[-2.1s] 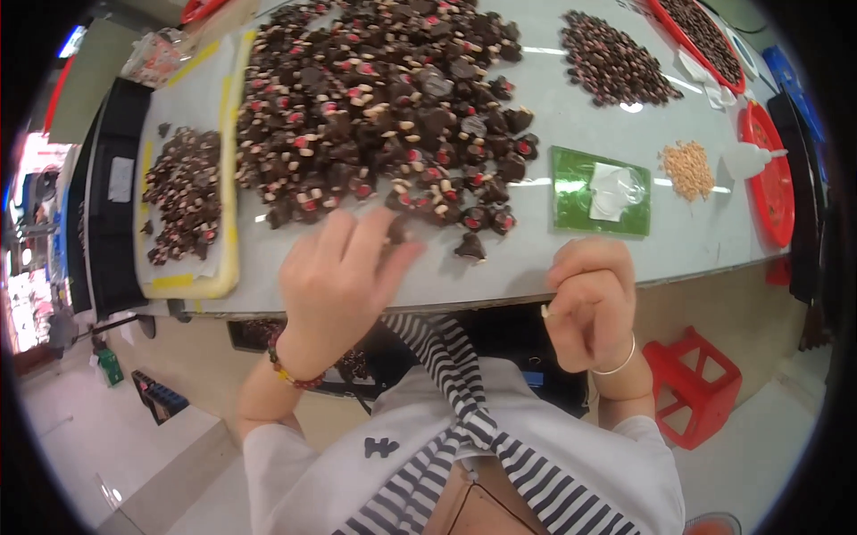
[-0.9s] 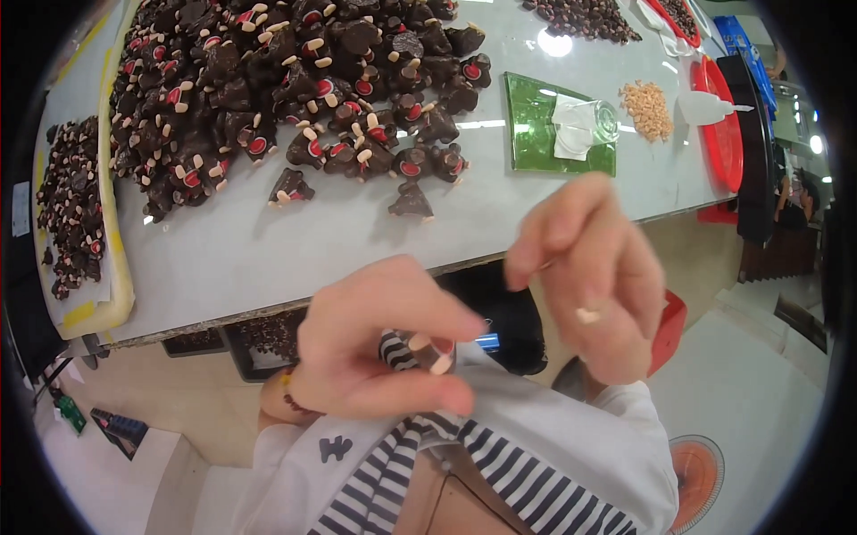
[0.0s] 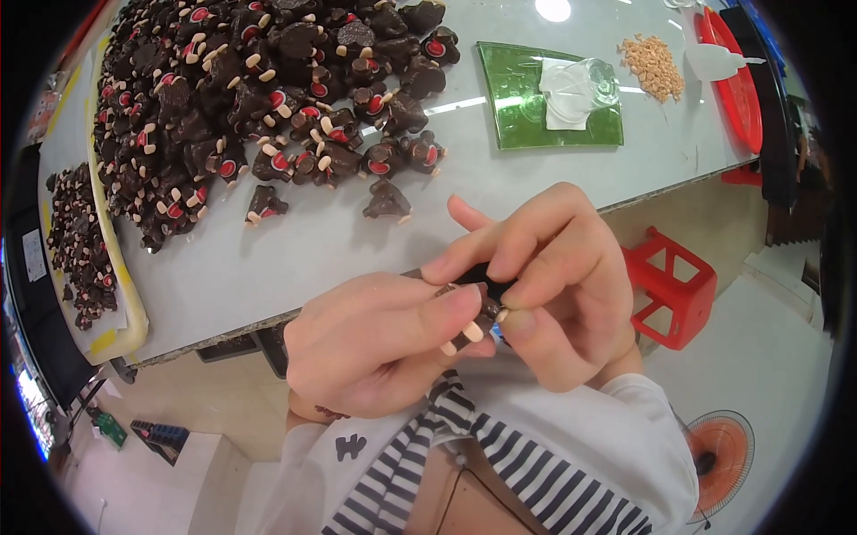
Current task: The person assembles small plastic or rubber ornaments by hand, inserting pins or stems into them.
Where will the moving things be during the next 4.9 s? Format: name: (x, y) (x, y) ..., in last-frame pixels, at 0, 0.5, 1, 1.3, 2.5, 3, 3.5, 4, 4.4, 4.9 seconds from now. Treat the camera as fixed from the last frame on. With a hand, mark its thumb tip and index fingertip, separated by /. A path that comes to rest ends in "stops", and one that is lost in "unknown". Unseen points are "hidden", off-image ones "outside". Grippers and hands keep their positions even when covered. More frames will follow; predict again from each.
dark brown figurine with red badge: (473, 321) (437, 382) hidden hidden (435, 349) (427, 350) (415, 350) (451, 327) (493, 312) (497, 318)
small beige peg: (502, 316) (469, 404) hidden hidden hidden hidden hidden hidden hidden hidden
small dark brown head piece: hidden hidden outside outside (494, 353) (602, 261) (623, 91) (645, 119) (519, 348) (511, 333)
left hand: (462, 328)/(486, 281) (379, 417)/(454, 335) (386, 385)/(412, 376) (415, 382)/(440, 375) (474, 358)/(477, 338) (484, 358)/(466, 313) (401, 418)/(399, 319) (447, 408)/(450, 260) (511, 412)/(503, 265) (512, 357)/(498, 283)
right hand: (515, 322)/(527, 311) (740, 89)/(749, 75) (630, 2)/outside (630, 4)/outside (506, 330)/(510, 325) (591, 236)/(611, 231) (636, 98)/(639, 90) (640, 128)/(651, 117) (541, 317)/(547, 332) (523, 312)/(529, 327)

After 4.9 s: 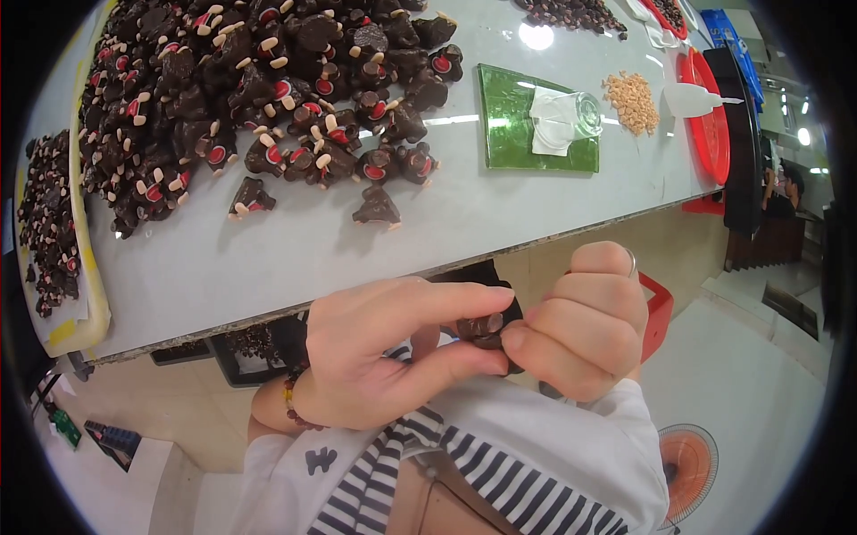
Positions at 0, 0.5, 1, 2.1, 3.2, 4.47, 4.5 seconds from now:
dark brown figurine with red badge: (250, 198) (250, 198) (250, 198) (273, 368) (469, 345) (482, 381) (480, 380)
left hand: (492, 365)/(481, 293) (491, 350)/(492, 309) (481, 358)/(482, 320) (249, 377)/(280, 292) (505, 363)/(510, 343) (492, 408)/(517, 364) (490, 408)/(509, 367)
right hand: (503, 322)/(513, 335) (496, 328)/(510, 331) (505, 323)/(512, 331) (651, 147)/(656, 137) (516, 333)/(537, 330) (618, 128)/(625, 114) (618, 128)/(624, 113)

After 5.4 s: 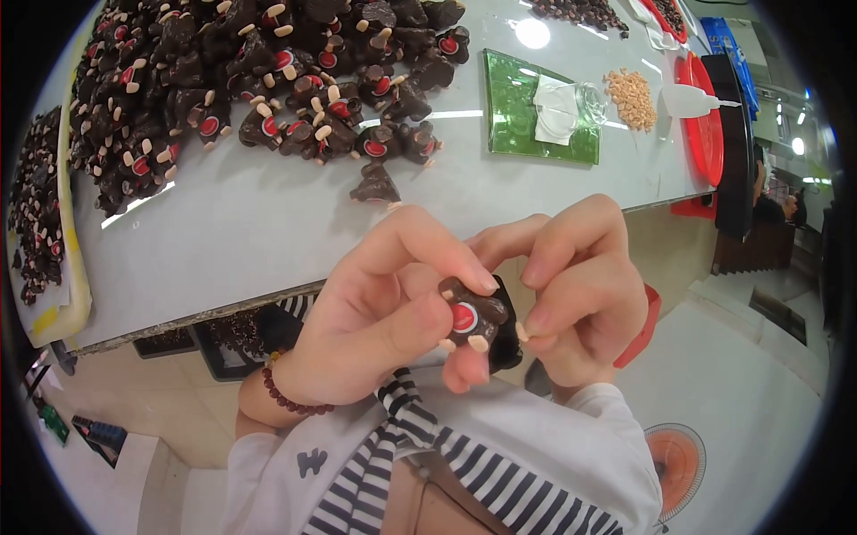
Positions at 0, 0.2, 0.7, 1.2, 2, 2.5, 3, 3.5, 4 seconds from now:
dark brown figurine with red badge: (473, 316) (478, 316) (486, 318) (444, 402) (497, 321) (508, 338) (506, 332) (504, 326) (502, 318)
small beige peg: (521, 332) (512, 330) (519, 321) (481, 406) hidden hidden hidden hidden hidden
small dark brown head piece: hidden hidden hidden hidden (556, 316) (524, 334) (572, 240) (600, 165) (614, 114)
left hand: (427, 310)/(476, 280) (440, 308)/(483, 283) (455, 314)/(490, 289) (413, 408)/(450, 365) (472, 342)/(519, 313) (506, 330)/(512, 333) (496, 327)/(491, 324) (492, 314)/(492, 318) (501, 331)/(514, 291)
right hand: (512, 334)/(531, 320) (499, 326)/(518, 320) (498, 316)/(522, 308) (653, 46)/(654, 30) (581, 268)/(588, 252) (534, 305)/(549, 306) (532, 327)/(542, 315) (521, 315)/(537, 296) (622, 126)/(629, 121)

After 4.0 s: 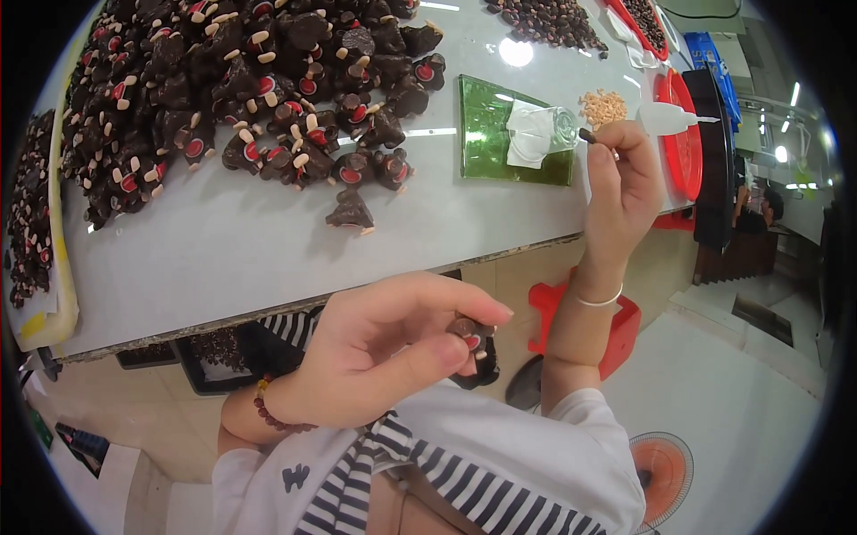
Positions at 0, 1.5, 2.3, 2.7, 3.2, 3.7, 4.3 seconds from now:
dark brown figurine with red badge: hidden hidden hidden (95, 213) (133, 372) (286, 364) (436, 338)
small beige peg: hidden hidden hidden hidden hidden (608, 152) (474, 339)
small dark brown head piece: (587, 135) (487, 350) hidden hidden hidden hidden hidden
left hand: (466, 350)/(481, 311) (477, 367)/(487, 313) unknown
right hand: (593, 147)/(601, 142) (474, 350)/(503, 341) (485, 325)/(480, 321) (565, 271)/(585, 272) (623, 161)/(627, 154) (618, 166)/(624, 158) (478, 321)/(487, 325)

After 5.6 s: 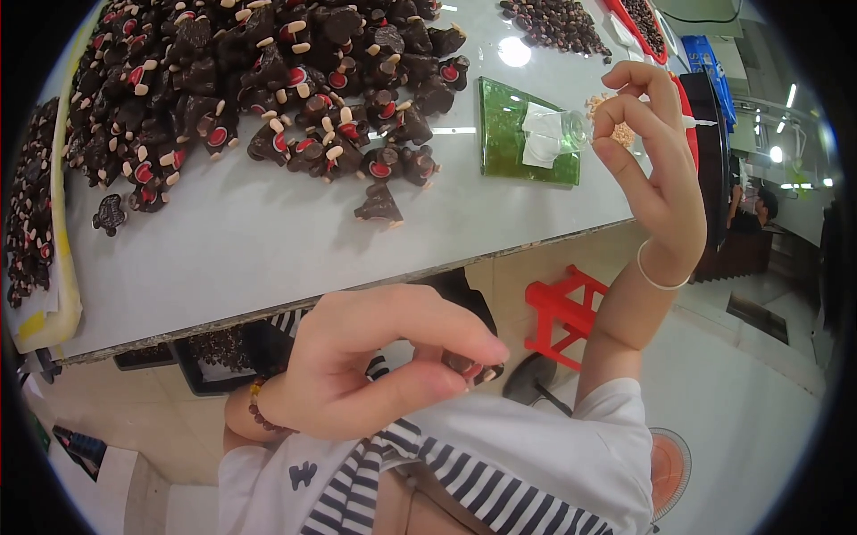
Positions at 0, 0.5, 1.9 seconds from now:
dark brown figurine with red badge: (471, 366) (451, 346) (447, 373)
small beige peg: hidden (599, 260) (479, 375)
left hand: (461, 385)/(479, 345) (426, 344)/(462, 304) (416, 370)/(459, 360)
right hand: (607, 146)/(613, 136) (587, 238)/(620, 241) (682, 97)/(678, 74)

